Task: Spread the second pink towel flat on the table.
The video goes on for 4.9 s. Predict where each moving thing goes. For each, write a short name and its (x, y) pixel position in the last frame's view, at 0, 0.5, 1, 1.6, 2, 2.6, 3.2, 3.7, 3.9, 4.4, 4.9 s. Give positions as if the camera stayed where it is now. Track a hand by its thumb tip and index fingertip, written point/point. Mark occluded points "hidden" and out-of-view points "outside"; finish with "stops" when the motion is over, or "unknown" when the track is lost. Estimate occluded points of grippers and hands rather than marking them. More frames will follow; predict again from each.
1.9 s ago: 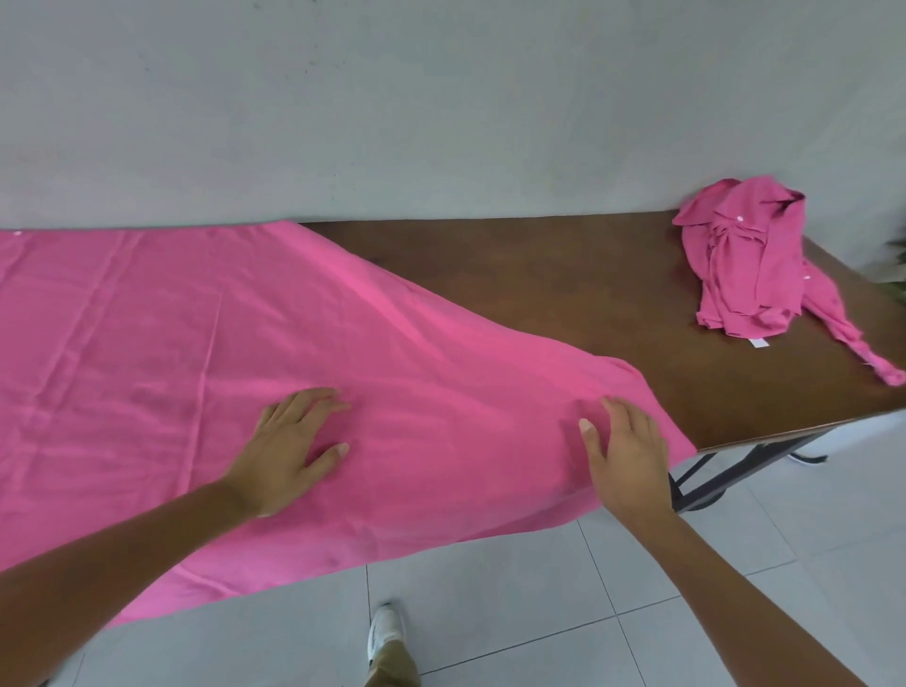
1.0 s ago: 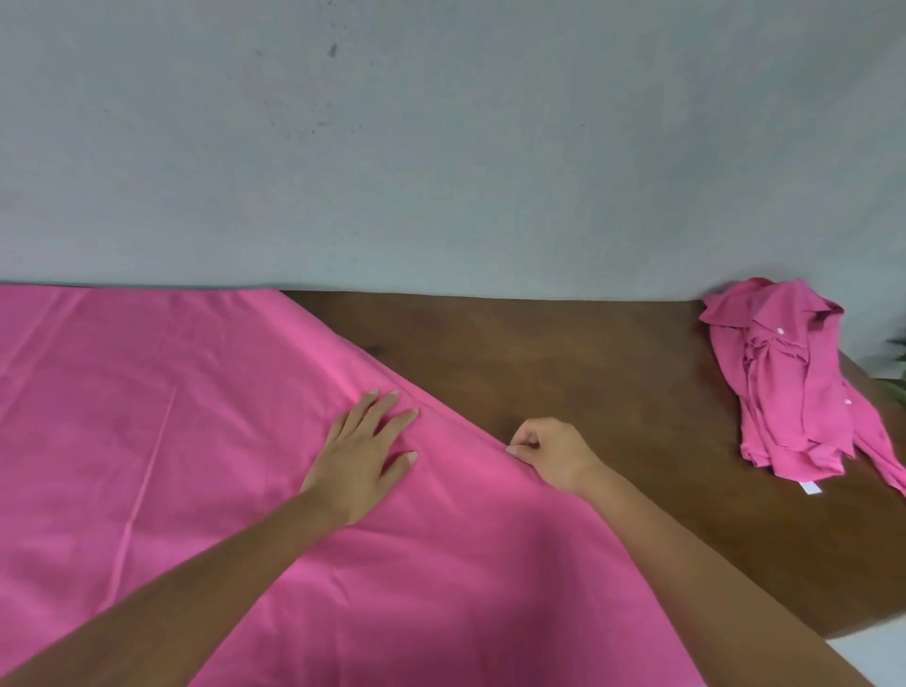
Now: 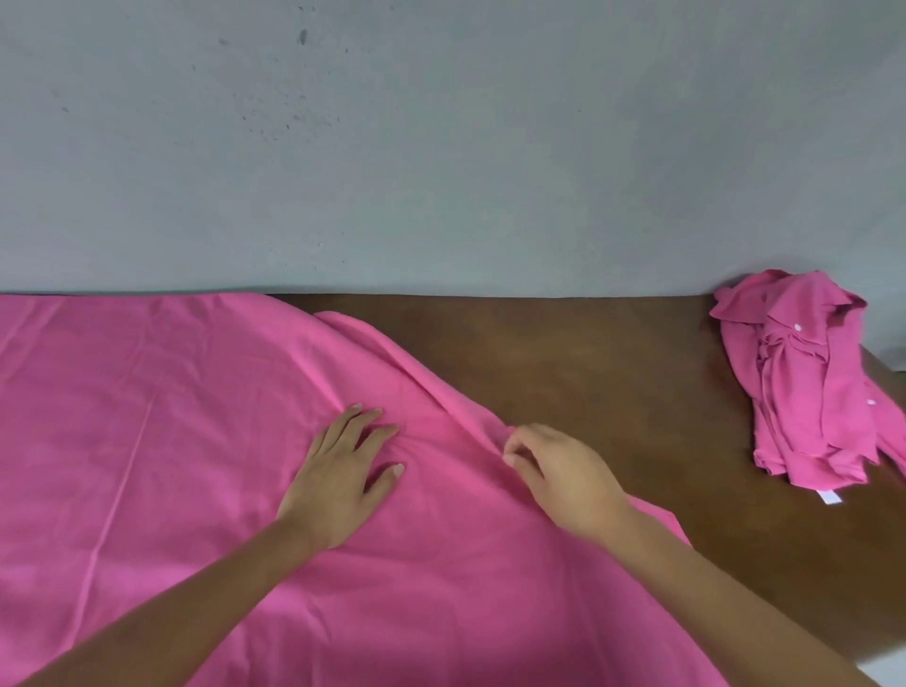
large pink towel: (283, 489) (279, 483) (261, 478) (274, 484) (282, 478) (304, 450) (268, 477) stops
left hand: (396, 461)/(393, 425) (392, 461)/(386, 427) (389, 462)/(387, 433) (390, 462)/(387, 433) (390, 462)/(387, 432) (394, 462)/(392, 424) (373, 437)/(375, 403) (315, 388)/(308, 346) (319, 382)/(308, 342) (436, 403)/(430, 368) (590, 477)/(595, 439)
right hand: (514, 455)/(511, 460) (532, 433)/(537, 447) (563, 384)/(566, 383) (547, 436)/(552, 423) (545, 404)/(546, 401) (553, 316)/(577, 282) (519, 344)/(538, 327) (490, 433)/(510, 402) (492, 427)/(511, 396) (582, 517)/(597, 476) (728, 647)/(729, 594)

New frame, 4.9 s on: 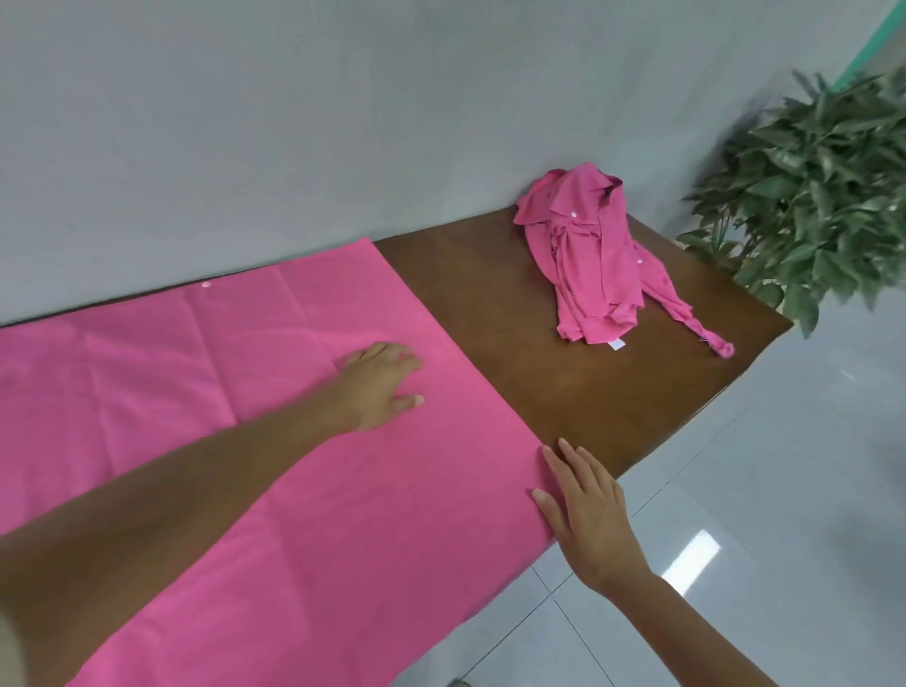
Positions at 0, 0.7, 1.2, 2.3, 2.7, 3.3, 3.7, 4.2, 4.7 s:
large pink towel: (262, 503) (307, 486) (300, 478) (242, 475) (196, 499) (38, 601) outside outside outside
left hand: (420, 395)/(421, 361) (445, 351)/(456, 351) (437, 345)/(444, 349) (320, 378)/(302, 368) (251, 395)/(224, 388) outside outside outside unknown
right hand: (541, 485)/(547, 445) (570, 488)/(577, 483) (578, 483)/(584, 493) (486, 603)/(487, 630) (412, 670)/outside outside outside unknown

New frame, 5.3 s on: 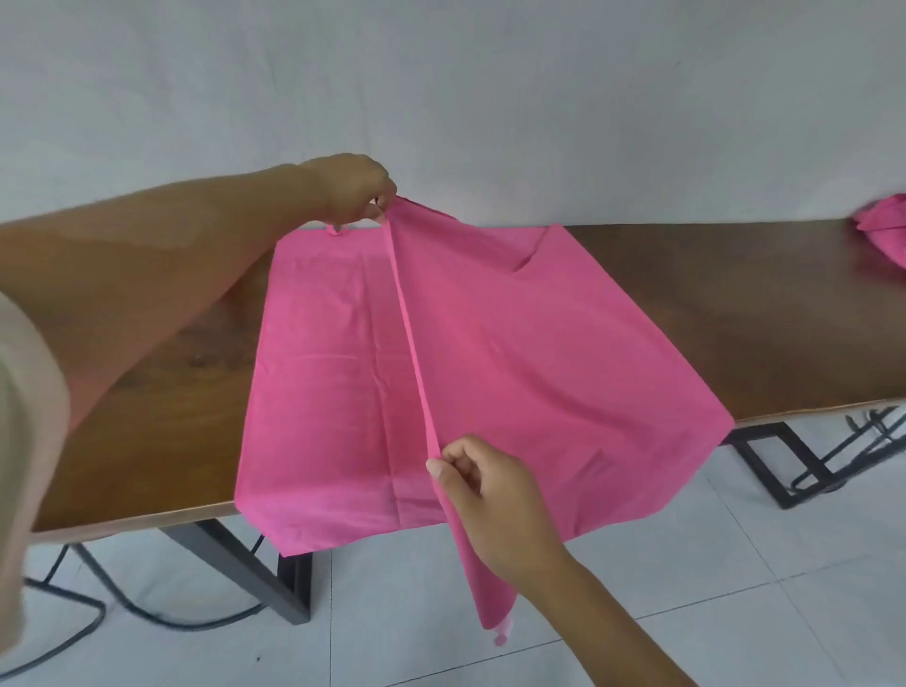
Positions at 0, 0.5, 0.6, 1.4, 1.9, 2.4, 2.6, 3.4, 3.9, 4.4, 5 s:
large pink towel: (474, 375) (457, 386) (448, 393) (438, 361) (438, 361) (438, 361) (429, 334) (420, 341) (423, 344) (417, 331) (408, 327)
left hand: (376, 217)/(373, 214) (292, 242)/(275, 222) unknown
right hand: (434, 459)/(446, 485) (271, 469)/(280, 482) (248, 476)/(256, 487) (311, 497)/(308, 482) (387, 413)/(382, 404) (448, 325)/(440, 320) (448, 301)/(439, 299) (434, 282)/(429, 287) (427, 280)/(424, 286) (386, 246)/(381, 245) (329, 235)/(328, 229)

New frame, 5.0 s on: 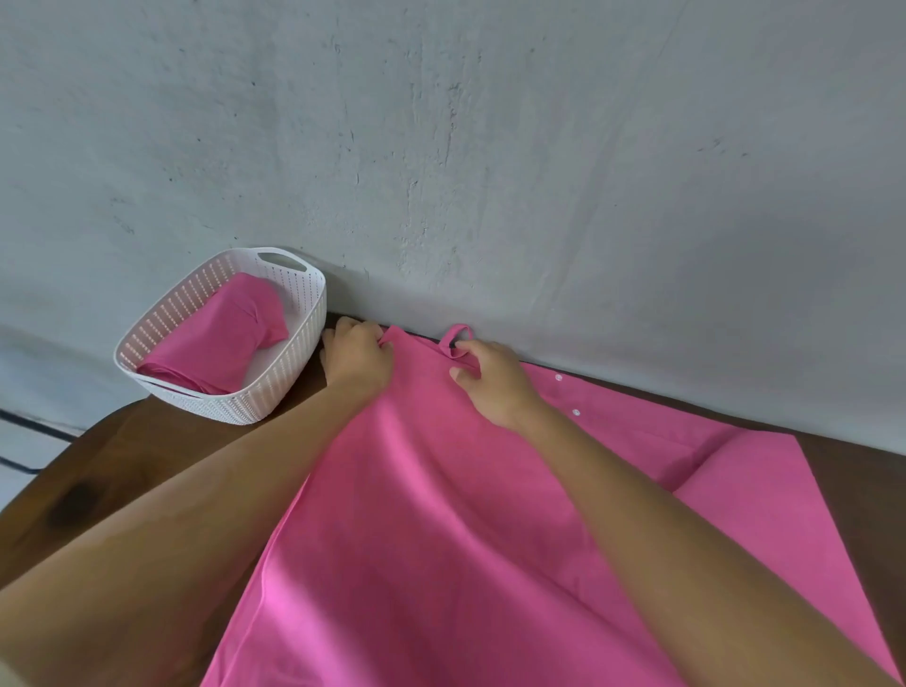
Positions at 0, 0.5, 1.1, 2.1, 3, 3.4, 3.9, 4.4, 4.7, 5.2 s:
large pink towel: (524, 552) (520, 548) (513, 572) (525, 597) (521, 638) (520, 641) (544, 668) outside outside outside
left hand: (384, 345)/(374, 356) (397, 339)/(381, 357) (396, 381)/(388, 376) (378, 404)/(378, 396) (396, 427)/(385, 433) (387, 429)/(378, 444) (376, 420)/(376, 446) (306, 418)/(292, 437) (214, 479)/(204, 486) (135, 637)/(146, 647)
right hand: (453, 372)/(454, 352) (468, 342)/(461, 334) (549, 380)/(542, 374) (654, 501)/(659, 504) (719, 491)/(718, 477) (703, 496)/(715, 512) (851, 543)/(798, 495) outside outside outside

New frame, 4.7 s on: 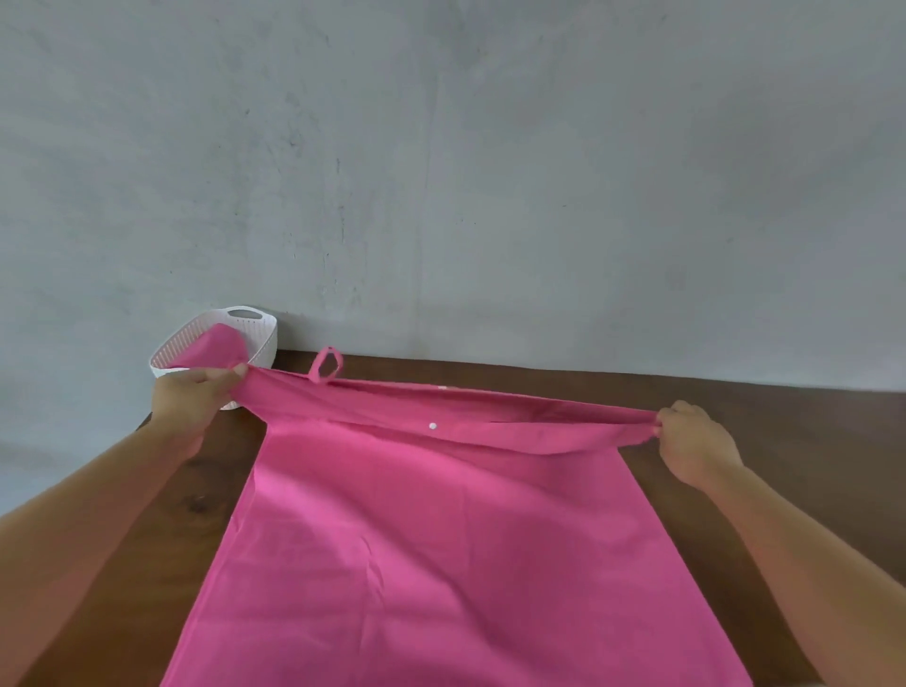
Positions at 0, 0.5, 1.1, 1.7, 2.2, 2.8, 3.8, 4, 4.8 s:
large pink towel: (446, 538) (437, 606) (443, 663) outside outside outside outside outside (500, 630)
left hand: (248, 370)/(241, 377) (215, 442)/(218, 453) (184, 542)/(186, 551) outside outside outside (209, 684)/(240, 677) (223, 657)/(248, 642) (296, 495)/(304, 490)
right hand: (665, 429)/(662, 429) (693, 554)/(695, 564) (740, 655)/outside outside outside outside (782, 643)/(775, 666) (750, 609)/(749, 622) (690, 500)/(692, 501)

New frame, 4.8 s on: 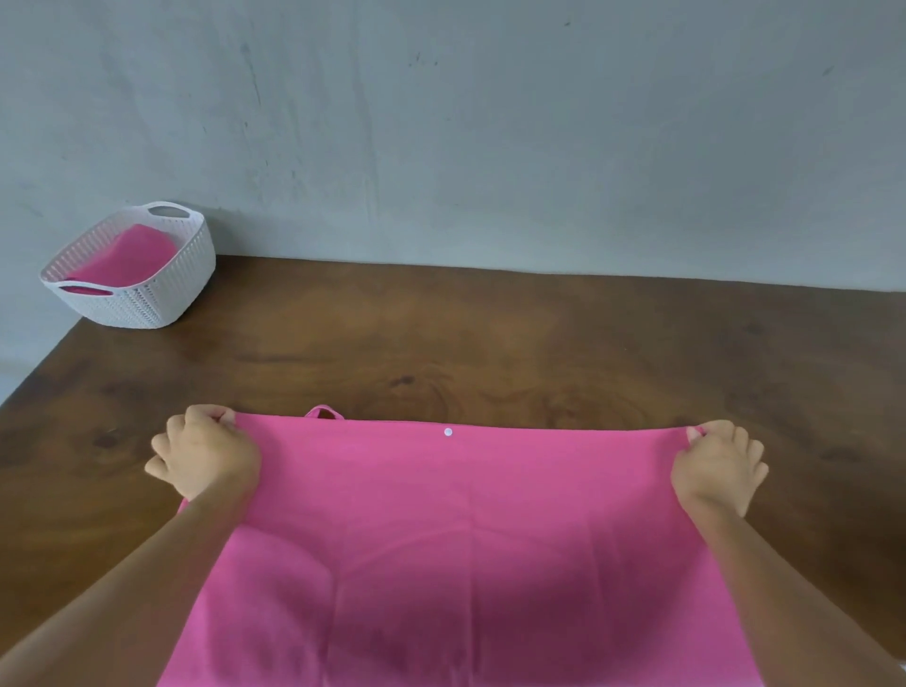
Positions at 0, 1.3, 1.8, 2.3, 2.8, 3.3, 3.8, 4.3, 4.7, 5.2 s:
large pink towel: (460, 567) (472, 412) (469, 384) (469, 388) (464, 419) stops
left hand: (217, 430)/(230, 424) (304, 283)/(307, 283) (314, 262)/(312, 261) (319, 255)/(307, 255) (439, 303)/(426, 289) (537, 348)/(514, 322) (533, 353)/(512, 328) (530, 356)/(511, 332) (526, 363)/(516, 340) (665, 407)/(669, 401)
right hand: (702, 438)/(705, 439) (649, 297)/(655, 298) (640, 279)/(650, 278) (637, 274)/(652, 274) (612, 297)/(635, 290) (640, 348)/(660, 333) (695, 454)/(717, 426) (780, 611)/(821, 572) (793, 631)/(855, 612) (794, 623)/(850, 609)

